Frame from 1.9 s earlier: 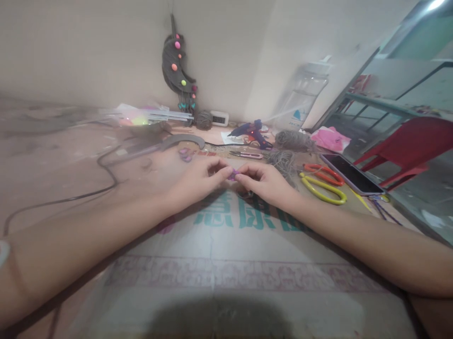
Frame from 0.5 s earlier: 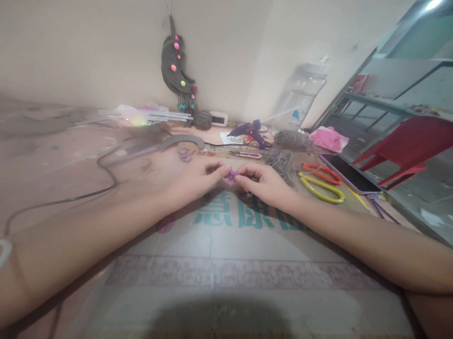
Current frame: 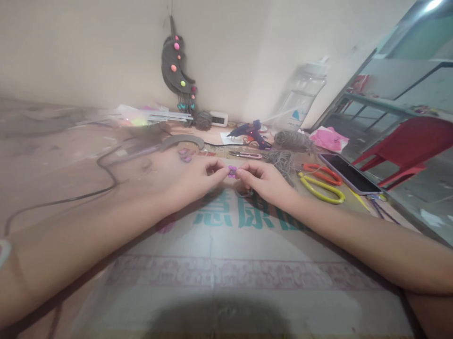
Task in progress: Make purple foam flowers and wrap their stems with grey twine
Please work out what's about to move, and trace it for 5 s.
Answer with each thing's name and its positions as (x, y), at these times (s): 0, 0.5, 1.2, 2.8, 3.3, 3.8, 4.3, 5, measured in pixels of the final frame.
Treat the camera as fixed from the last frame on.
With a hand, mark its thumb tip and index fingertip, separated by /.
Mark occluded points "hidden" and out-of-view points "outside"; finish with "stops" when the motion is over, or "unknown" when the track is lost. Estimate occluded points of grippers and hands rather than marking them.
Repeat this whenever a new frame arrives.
pink thread snips: (246, 154) (246, 154) (240, 154) hidden (270, 150) (274, 156) (274, 151) (249, 172)
loose bundle of grey twine: (282, 163) (282, 163) (282, 163) (277, 174) (264, 172) (241, 170) stops
right hand: (235, 172)/(238, 180) (239, 169)/(242, 184) (249, 158)/(241, 152) (280, 150)/(284, 137) (266, 155)/(259, 132) (270, 161)/(273, 154) (270, 154)/(270, 148) (257, 174)/(240, 159)

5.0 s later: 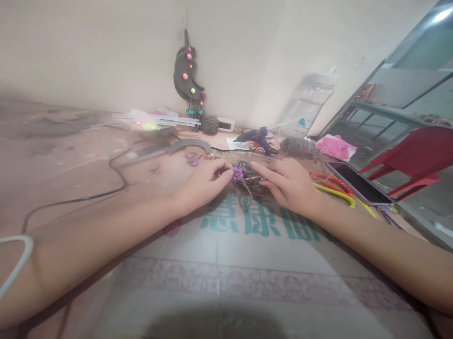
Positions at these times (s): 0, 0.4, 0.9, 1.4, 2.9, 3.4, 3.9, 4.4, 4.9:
purple foam flower: (238, 173) (239, 175) (237, 173) (240, 177) (240, 180) (237, 172) (244, 181) (247, 181) (243, 176)
pink thread snips: (256, 178) (256, 178) (256, 178) (255, 183) (260, 183) (250, 208) (257, 209) stops
left hand: (233, 171)/(233, 180) (234, 172)/(233, 182) (234, 170)/(230, 182) (237, 175)/(235, 185) (238, 176)/(235, 187) (234, 169)/(231, 180) (239, 179)/(237, 189) (243, 183)/(240, 188) (238, 178)/(235, 185)
right hand: (263, 180)/(248, 165) (261, 181)/(247, 167) (260, 182)/(250, 168) (257, 185)/(248, 169) (260, 185)/(250, 170) (251, 205)/(251, 196) (241, 191)/(245, 192) (244, 187)/(251, 197) (256, 176)/(253, 176)

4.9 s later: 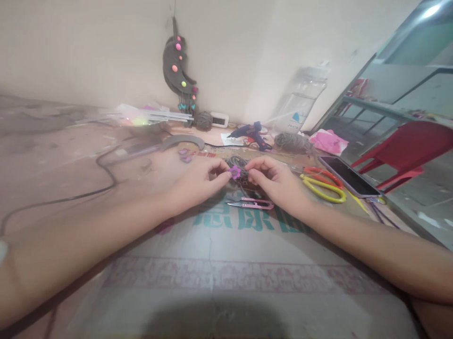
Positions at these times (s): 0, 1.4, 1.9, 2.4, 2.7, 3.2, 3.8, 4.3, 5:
purple foam flower: (236, 171) (223, 154) (226, 159) (231, 162) (233, 165) (238, 173) (238, 174) (226, 160) (224, 155)
pink thread snips: (251, 203) (251, 203) (255, 192) (274, 159) (272, 163) (276, 164) stops
left hand: (231, 173)/(229, 181) (223, 159)/(217, 167) (225, 161)/(221, 168) (227, 164)/(224, 172) (228, 167)/(226, 174) (233, 174)/(230, 179) (233, 174)/(229, 178) (223, 160)/(220, 169) (220, 158)/(218, 168)
right hand: (249, 172)/(247, 171) (250, 193)/(255, 192) (260, 189)/(259, 195) (273, 160)/(273, 160) (270, 153)/(273, 161) (248, 175)/(247, 175) (236, 185)/(238, 189) (250, 176)/(246, 185) (248, 191)/(241, 195)

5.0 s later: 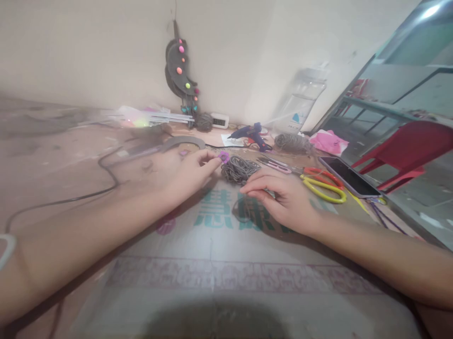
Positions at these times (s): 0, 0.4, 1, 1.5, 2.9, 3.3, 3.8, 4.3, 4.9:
purple foam flower: (224, 156) (225, 158) (226, 158) (227, 160) (240, 181) (240, 181) (237, 176) stops
left hand: (221, 159)/(219, 169) (221, 160)/(219, 170) (223, 161)/(219, 170) (223, 161)/(220, 171) (236, 179)/(239, 179) (236, 180)/(237, 182) (232, 176)/(232, 183) stops
right hand: (249, 191)/(242, 196) (244, 197)/(254, 197) (246, 191)/(243, 195) (251, 202)/(240, 199) (246, 180)/(247, 186) (246, 180)/(247, 186) (246, 177)/(248, 183) (254, 177)/(253, 177) (251, 177)/(251, 177)

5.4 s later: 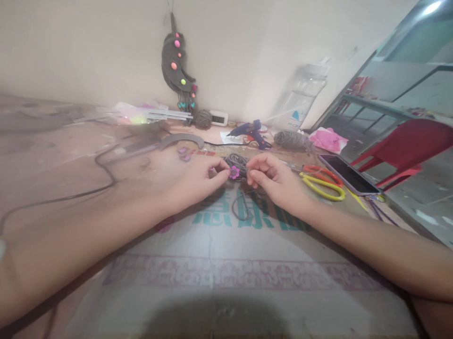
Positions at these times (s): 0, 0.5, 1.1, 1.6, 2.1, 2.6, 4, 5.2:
blue hot glue gun: (250, 130) (250, 130) (250, 130) (250, 130) (250, 130) (250, 130) (250, 130) (282, 140)
right hand: (249, 172)/(249, 168) (245, 174)/(243, 174) (245, 173)/(249, 179) (243, 200)/(246, 199) (245, 182)/(243, 182) (245, 193)/(248, 192) (267, 145)/(266, 134) (266, 155)/(266, 155)

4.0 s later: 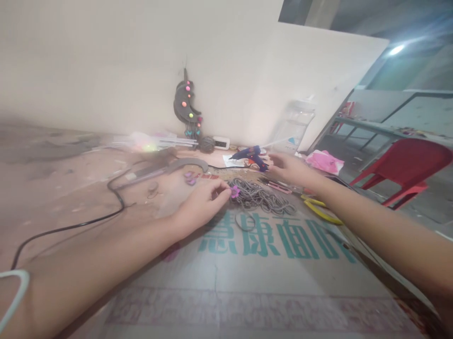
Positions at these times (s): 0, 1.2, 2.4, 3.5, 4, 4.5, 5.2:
blue hot glue gun: (251, 154) (280, 167) (274, 197) stops
right hand: (267, 168)/(265, 158) (266, 180)/(266, 180) (261, 204)/(270, 206) (260, 203)/(264, 204) stops

